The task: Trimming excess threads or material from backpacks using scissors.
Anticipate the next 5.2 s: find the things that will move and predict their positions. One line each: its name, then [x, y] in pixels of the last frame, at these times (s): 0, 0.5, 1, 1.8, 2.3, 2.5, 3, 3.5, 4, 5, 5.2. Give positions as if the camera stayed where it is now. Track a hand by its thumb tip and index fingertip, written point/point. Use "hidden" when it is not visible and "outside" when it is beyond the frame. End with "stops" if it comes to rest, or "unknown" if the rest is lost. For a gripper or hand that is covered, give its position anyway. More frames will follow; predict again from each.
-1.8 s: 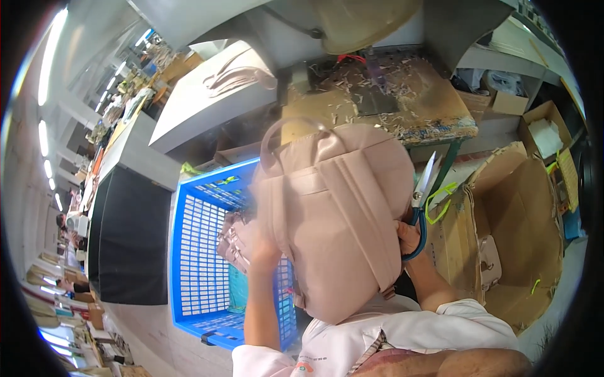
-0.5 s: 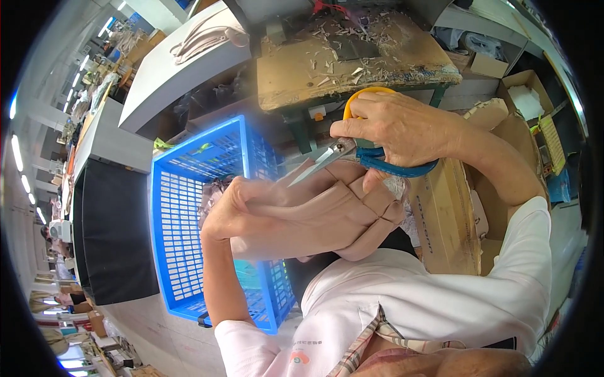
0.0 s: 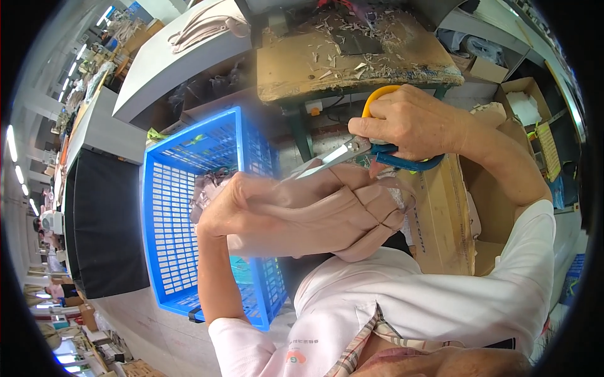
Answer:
pink backpack panel with straps: [316, 215] [324, 217] [324, 219] [324, 216] [326, 217] [325, 217] [325, 217] [316, 215] [306, 208] [291, 108] [282, 96]
scissors with blue and yellow handles: [363, 146] [365, 152] [366, 160] [376, 141] [374, 162] [372, 156] [368, 157] [357, 142] [363, 131] [400, 91] [396, 88]
left hand: [282, 228]/[281, 208] [293, 229]/[293, 211] [293, 231]/[297, 211] [292, 229]/[291, 213] [294, 231]/[295, 213] [298, 230]/[297, 212] [307, 227]/[306, 200] [273, 211]/[270, 193] [276, 263]/[264, 258] [174, 97]/[176, 93] [175, 74]/[176, 73]
right hand: [375, 168]/[362, 130] [373, 171]/[364, 136] [376, 180]/[369, 145] [389, 187]/[364, 130] [392, 202]/[376, 156] [391, 197]/[371, 149] [389, 189]/[365, 146] [352, 174]/[343, 150] [356, 158]/[353, 144] [378, 98]/[378, 91] [373, 91]/[372, 87]

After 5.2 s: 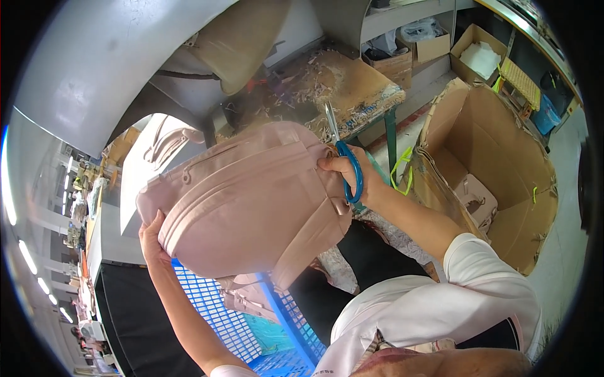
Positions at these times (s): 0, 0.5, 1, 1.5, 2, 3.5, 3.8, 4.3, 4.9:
pink backpack panel with straps: [247, 203] [261, 221] [293, 285] [295, 288] [294, 287] [230, 184] [230, 179] [232, 175] [257, 200]
scissors with blue and yellow handles: [341, 147] [342, 173] [374, 228] [375, 239] [370, 239] [331, 131] [331, 128] [334, 127] [367, 157]
left hand: [158, 210]/[158, 205] [173, 246]/[171, 236] [223, 289]/[219, 276] [225, 290]/[223, 279] [224, 290]/[225, 279] [145, 169]/[147, 163] [149, 162]/[151, 159] [151, 160]/[154, 155] [173, 181]/[172, 175]
right hand: [320, 162]/[320, 157] [330, 195]/[329, 179] [369, 258]/[365, 214] [371, 265]/[369, 225] [366, 262]/[366, 227] [311, 144]/[311, 142] [312, 139]/[311, 140] [316, 139]/[316, 137] [350, 169]/[350, 162]

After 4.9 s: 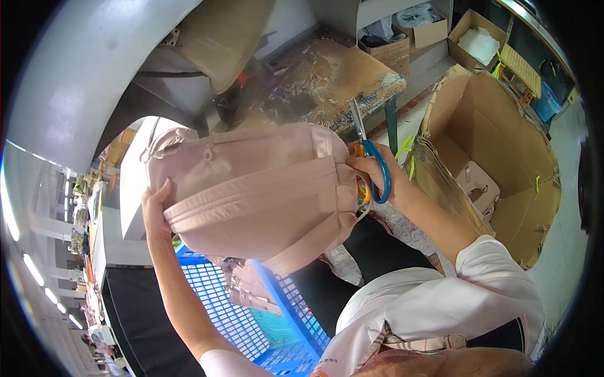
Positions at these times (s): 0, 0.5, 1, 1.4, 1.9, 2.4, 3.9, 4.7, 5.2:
pink backpack panel with straps: [255, 196] [293, 267] [299, 284] [295, 288] [294, 293] [289, 297] [292, 309] [294, 313] [277, 321]
scissors with blue and yellow handles: [367, 147] [377, 219] [358, 232] [348, 237] [341, 242] [325, 250] [307, 274] [299, 283] [287, 289]
left hand: [168, 181]/[168, 175] [228, 264]/[223, 253] [233, 289]/[227, 277] [232, 296]/[226, 283] [233, 302]/[226, 289] [234, 311]/[227, 298] [244, 328]/[233, 313] [251, 333]/[238, 325] [251, 339]/[239, 318]
right hand: [350, 160]/[349, 153] [375, 236]/[370, 213] [370, 257]/[350, 221] [360, 260]/[340, 224] [348, 261]/[345, 232] [340, 271]/[323, 238] [326, 298]/[308, 267] [320, 310]/[295, 274] [296, 305]/[271, 287]

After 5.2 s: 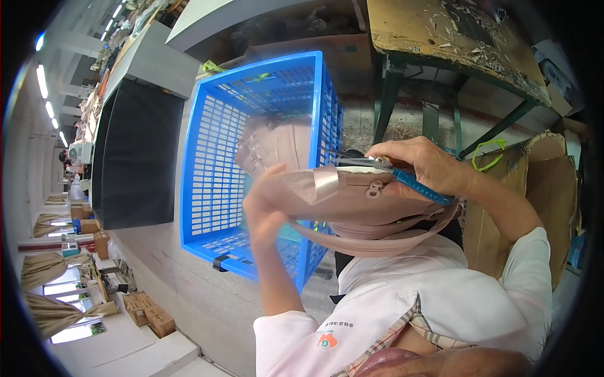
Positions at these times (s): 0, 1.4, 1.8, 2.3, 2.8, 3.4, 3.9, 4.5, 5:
pink backpack panel with straps: [344, 203] [325, 199] [377, 220] [376, 183] [354, 195] [356, 206] [350, 209] stops
scissors with blue and yellow handles: [391, 170] [361, 200] [256, 225] [321, 240] [400, 158] [386, 178] [382, 181] [371, 182] [366, 184]
left hand: [288, 210]/[281, 173] [290, 182]/[286, 178] [303, 184]/[301, 164] [285, 192]/[292, 169] [299, 184]/[292, 168] [311, 195]/[304, 178] [312, 195]/[303, 183] [322, 200]/[311, 185] [324, 197]/[309, 182]
right hand: [386, 194]/[371, 155] [357, 187]/[330, 174] [280, 207]/[259, 195] [328, 247]/[311, 243] [400, 204]/[391, 148] [390, 218]/[385, 167] [386, 217]/[388, 172] [374, 212]/[383, 174] [368, 214]/[381, 175]

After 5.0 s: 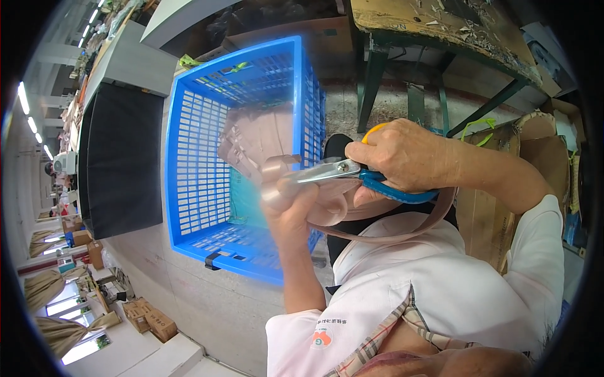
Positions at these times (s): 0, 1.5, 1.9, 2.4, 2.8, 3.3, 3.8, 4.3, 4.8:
pink backpack panel with straps: [342, 202] [348, 180] [366, 181] [295, 172] [311, 208] [324, 192] [334, 183] [307, 189] [265, 156]
scissors with blue and yellow handles: [357, 171] [409, 141] [390, 153] [414, 79] [363, 91] [374, 101] [378, 98] [347, 97] [352, 183]
left hand: [312, 187]/[296, 172] [218, 207]/[235, 198] [293, 188]/[290, 163] [250, 243]/[242, 239] [248, 276]/[237, 259] [290, 182]/[281, 155] [314, 154]/[321, 128] [271, 200]/[273, 185] [236, 140]/[231, 130]
right hand: [361, 202]/[372, 160] [412, 158]/[400, 133] [394, 151]/[378, 136] [400, 96]/[397, 58] [356, 133]/[333, 95] [367, 133]/[353, 110] [374, 131]/[360, 109] [344, 111]/[328, 83] [346, 216]/[334, 149]

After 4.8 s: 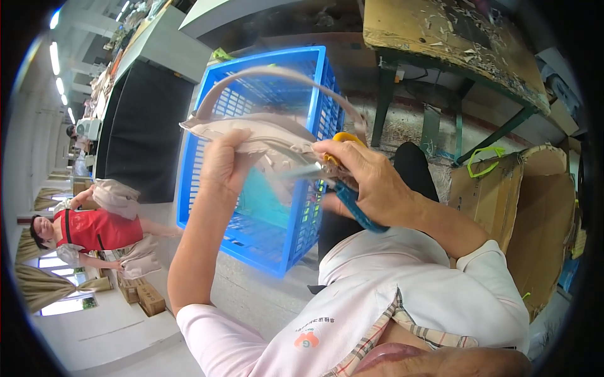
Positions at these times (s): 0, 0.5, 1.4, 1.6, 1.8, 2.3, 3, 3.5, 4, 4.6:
pink backpack panel with straps: [269, 146] [363, 152] [432, 83] [441, 79] [441, 78] [446, 80] [451, 86] [456, 90] [462, 93] [464, 86]
scissors with blue and yellow handles: [332, 174] [437, 130] [522, 89] [529, 91] [528, 90] [529, 92] [530, 101] [535, 109] [538, 115] [540, 115]
left hand: [247, 128]/[245, 120] [258, 74]/[261, 70] outside outside outside outside outside outside outside outside
right hand: [324, 204]/[319, 143] [431, 160]/[407, 125] [513, 111]/[500, 79] [519, 108]/[508, 77] [517, 105]/[506, 76] [519, 106]/[508, 78] [519, 115]/[509, 89] [526, 128]/[517, 99] [528, 130]/[520, 102] [532, 121]/[520, 101]

